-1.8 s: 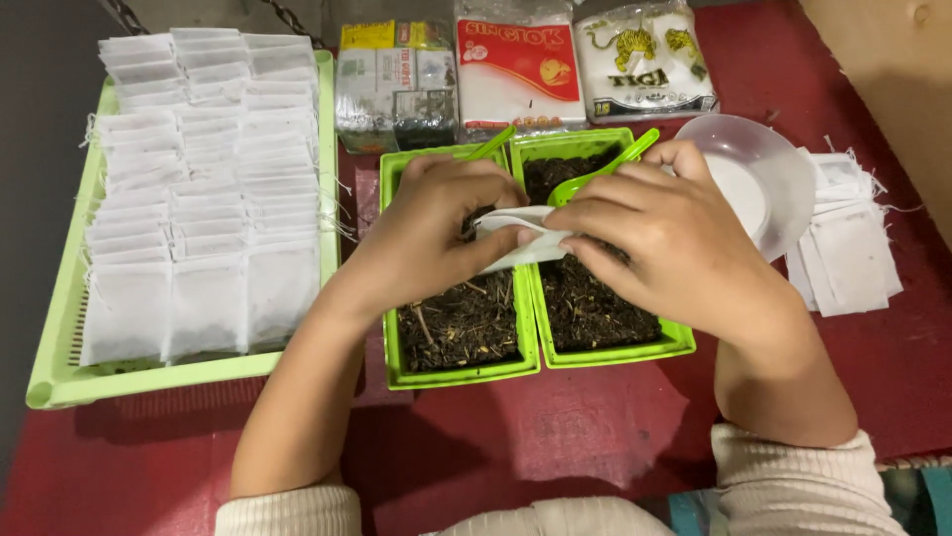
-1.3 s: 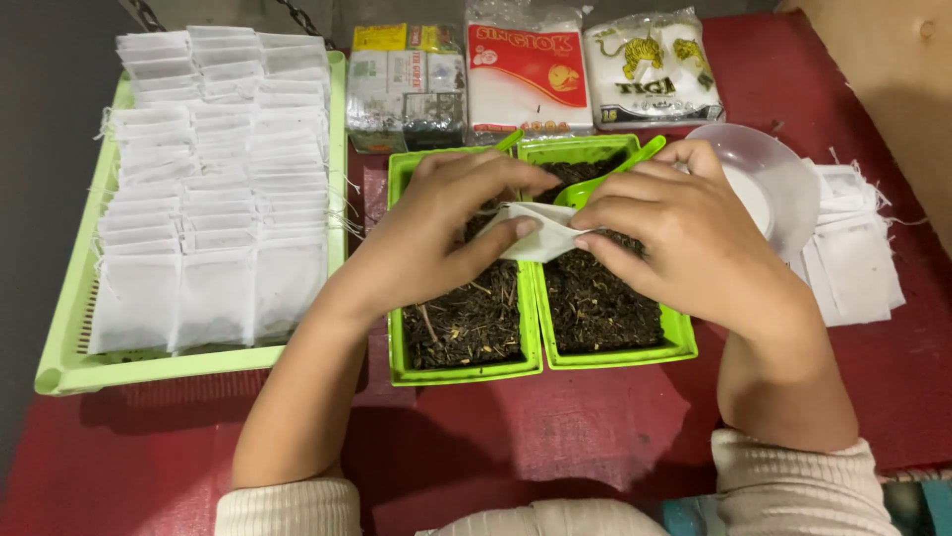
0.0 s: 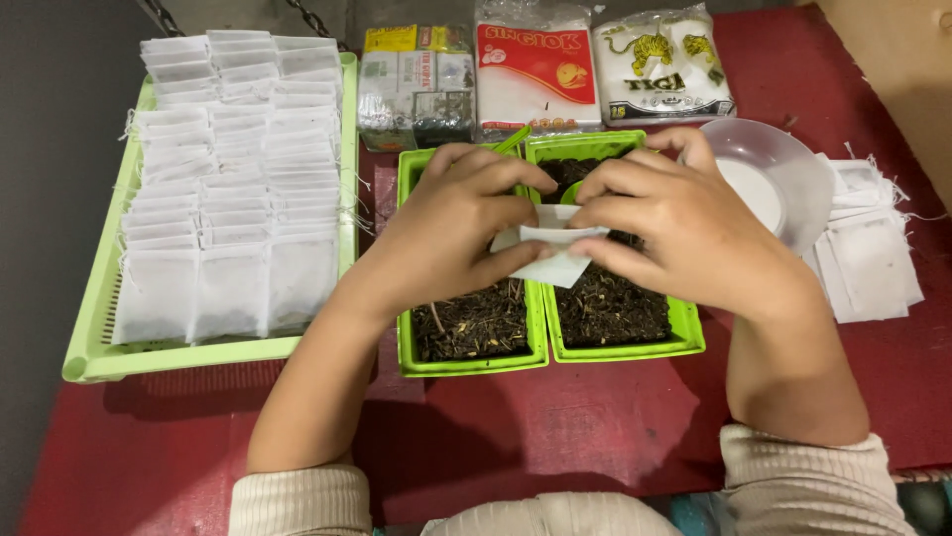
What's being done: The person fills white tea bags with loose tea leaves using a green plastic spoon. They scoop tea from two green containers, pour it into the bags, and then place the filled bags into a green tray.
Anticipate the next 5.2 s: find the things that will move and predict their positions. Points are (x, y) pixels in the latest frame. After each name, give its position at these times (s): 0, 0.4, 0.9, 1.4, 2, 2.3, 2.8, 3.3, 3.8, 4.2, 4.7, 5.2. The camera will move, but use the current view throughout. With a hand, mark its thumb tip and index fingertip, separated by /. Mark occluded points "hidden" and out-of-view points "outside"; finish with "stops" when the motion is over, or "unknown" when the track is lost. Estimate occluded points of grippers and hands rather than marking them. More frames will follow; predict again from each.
white drawstring tea bag: (552, 247) (545, 241) (548, 270) (548, 252) (536, 266) (548, 243) (546, 218) (539, 220) (547, 253) (545, 237) (537, 219) (523, 213)
left hand: (550, 253)/(545, 230) (537, 247)/(540, 232) (536, 270)/(529, 248) (528, 270)/(525, 252) (524, 266)/(526, 252) (515, 246)/(532, 242) (517, 242)/(527, 215) (514, 241)/(522, 219) (518, 250)/(529, 235) (514, 244)/(528, 234) (516, 231)/(556, 158) (524, 252)/(553, 166)
right hand: (569, 249)/(581, 228) (568, 258)/(563, 243) (568, 257)/(581, 247) (573, 257)/(583, 251) (573, 261)/(574, 253) (591, 249)/(580, 234) (596, 237)/(579, 210) (589, 246)/(573, 218) (582, 259)/(588, 233) (585, 241)/(586, 236) (584, 233)/(587, 237) (573, 232)/(580, 223)

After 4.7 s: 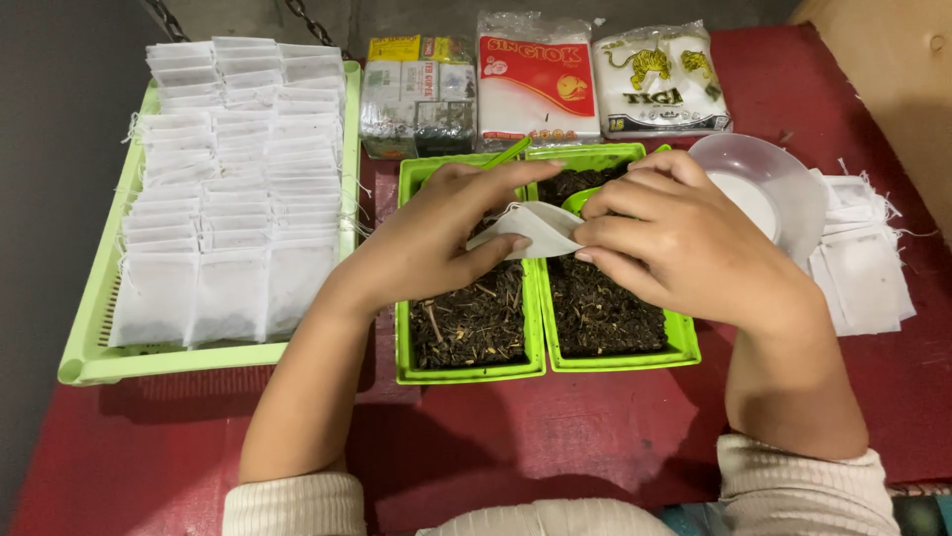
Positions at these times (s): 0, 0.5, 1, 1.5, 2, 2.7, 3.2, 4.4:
white drawstring tea bag: (537, 231) (524, 225) (532, 220) (532, 208) (542, 222) (552, 260) (508, 199) (507, 198)
left hand: (516, 242)/(557, 172) (524, 263)/(554, 179) (519, 247)/(519, 232) (525, 260)/(537, 139) (563, 269)/(562, 161) (558, 300)/(585, 195) (542, 244)/(517, 129) (544, 243)/(519, 133)
right hand: (583, 245)/(586, 249) (572, 244)/(579, 236) (588, 238)/(592, 227) (578, 229)/(590, 215) (571, 214)/(547, 196) (568, 267)/(594, 267) (649, 179)/(627, 147) (613, 188)/(620, 178)

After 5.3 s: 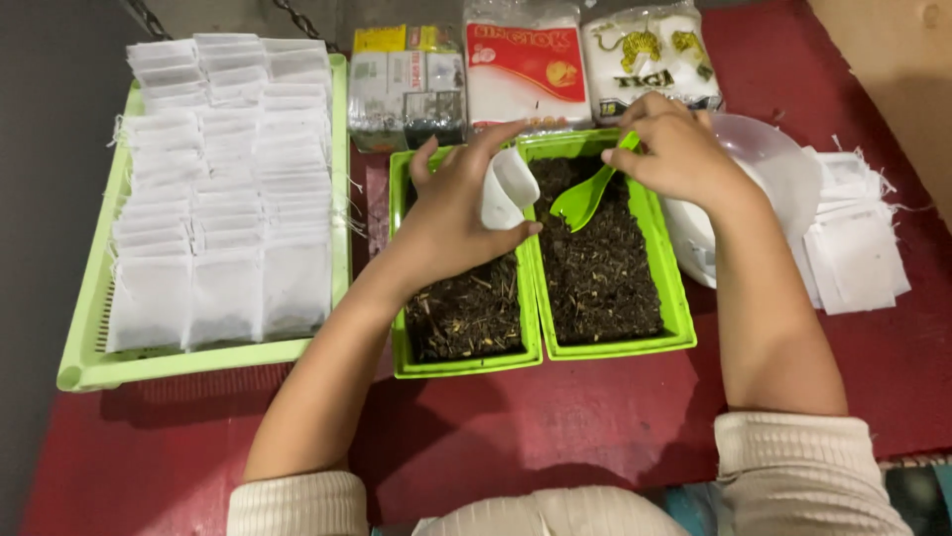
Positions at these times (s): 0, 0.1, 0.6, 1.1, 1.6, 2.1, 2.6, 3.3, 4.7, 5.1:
white drawstring tea bag: (507, 189) (509, 189) (515, 191) (516, 191) (506, 182) (493, 173) (497, 173) (529, 210) (506, 187) (503, 186)
green plastic spoon: (598, 182) (597, 187) (613, 169) (614, 143) (517, 191) (585, 213) (594, 221) (618, 160) (624, 206) (627, 183)
left hand: (540, 236)/(528, 132) (538, 233)/(526, 134) (535, 233)/(531, 137) (541, 234)/(529, 137) (545, 217)/(525, 135) (535, 197)/(508, 127) (538, 202)/(512, 132) (558, 246)/(552, 165) (544, 218)/(533, 159) (541, 218)/(528, 145)
right hand: (605, 157)/(610, 143) (608, 157)/(624, 159) (633, 135)/(645, 141) (662, 100)/(661, 116) (583, 197)/(610, 170) (596, 190)/(606, 183) (604, 196)/(608, 191) (679, 108)/(690, 119) (635, 176)/(644, 173) (668, 139)/(662, 140)

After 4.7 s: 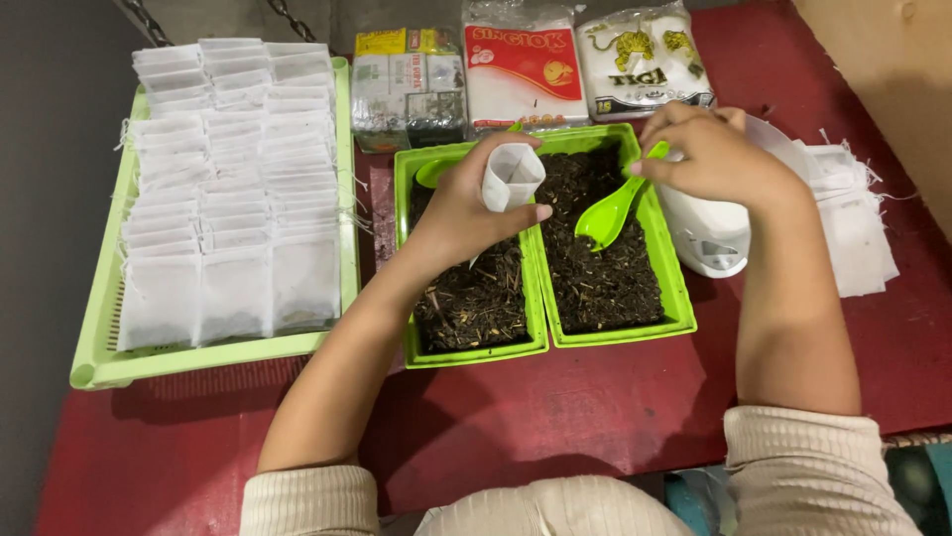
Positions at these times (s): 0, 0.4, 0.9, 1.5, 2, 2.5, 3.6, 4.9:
white drawstring tea bag: (510, 182) (507, 180) (515, 194) (496, 176) (495, 176) (488, 184) (503, 176) (517, 189)
green plastic spoon: (625, 195) (635, 170) (606, 137) (649, 107) (594, 183) (608, 183) (585, 167) (572, 154)
left hand: (547, 211)/(536, 154) (544, 211)/(531, 140) (552, 224)/(536, 145) (538, 194)/(520, 139) (538, 193)/(514, 136) (529, 183)/(506, 137) (542, 195)/(519, 149) (550, 207)/(525, 149)
right hand: (632, 171)/(640, 168) (663, 133)/(657, 135) (653, 117)/(661, 118) (700, 95)/(712, 113) (597, 178)/(609, 164) (619, 159)/(626, 163) (600, 161)/(608, 161) (596, 157)/(612, 152)

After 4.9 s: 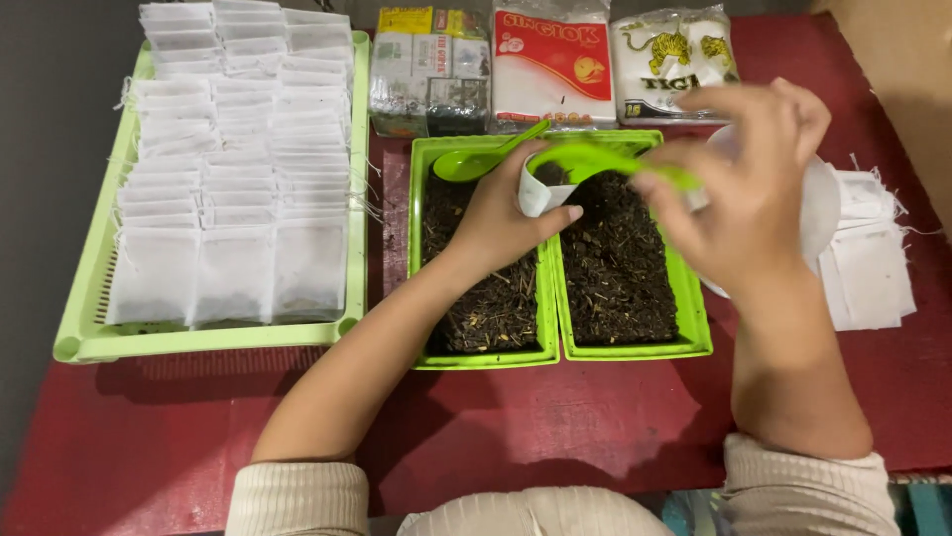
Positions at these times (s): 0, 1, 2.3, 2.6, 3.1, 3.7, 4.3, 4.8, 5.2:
white drawstring tea bag: (541, 189) (519, 199) (537, 183) (525, 200) (548, 231) (556, 227) (552, 214) (540, 219) (554, 226)
green plastic spoon: (616, 161) (616, 169) (619, 148) (639, 140) (636, 174) stops
left hand: (576, 211)/(554, 148) (542, 164)/(546, 137) (573, 204)/(560, 155) (546, 168)/(549, 138) (582, 212)/(620, 183) (557, 262)/(558, 229) (555, 258)/(555, 232) (552, 247)/(555, 219) (557, 255)/(561, 219)
right hand: (637, 165)/(654, 161) (632, 161)/(640, 159) (648, 192)/(646, 157) (678, 116)/(683, 118) (581, 270)/(560, 216) (567, 253)/(550, 222) (565, 258)/(548, 231) stops

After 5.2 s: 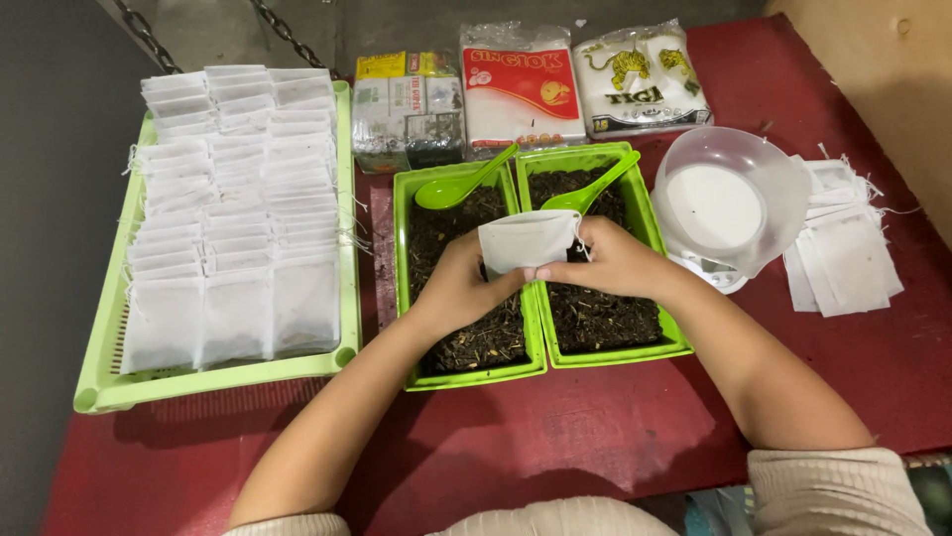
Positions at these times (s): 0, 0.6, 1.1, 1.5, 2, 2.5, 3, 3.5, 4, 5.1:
white drawstring tea bag: (528, 243) (531, 242) (532, 243) (527, 243) (525, 234) (518, 236) (524, 233) (525, 232) (521, 224) (522, 240)
left hand: (532, 270)/(533, 235) (535, 273)/(538, 245) (526, 270)/(526, 240) (527, 270)/(522, 232) (536, 270)/(529, 226) (538, 274)/(529, 226) (538, 271)/(534, 242) (533, 271)/(529, 246) (533, 267)/(530, 242) (518, 263)/(514, 237)
right hand: (539, 273)/(523, 249) (548, 266)/(527, 243) (547, 272)/(530, 242) (545, 277)/(529, 246) (551, 267)/(533, 244) (549, 277)/(538, 255) (545, 271)/(542, 253) (547, 268)/(542, 253) (543, 266)/(534, 248) (547, 261)/(534, 243)

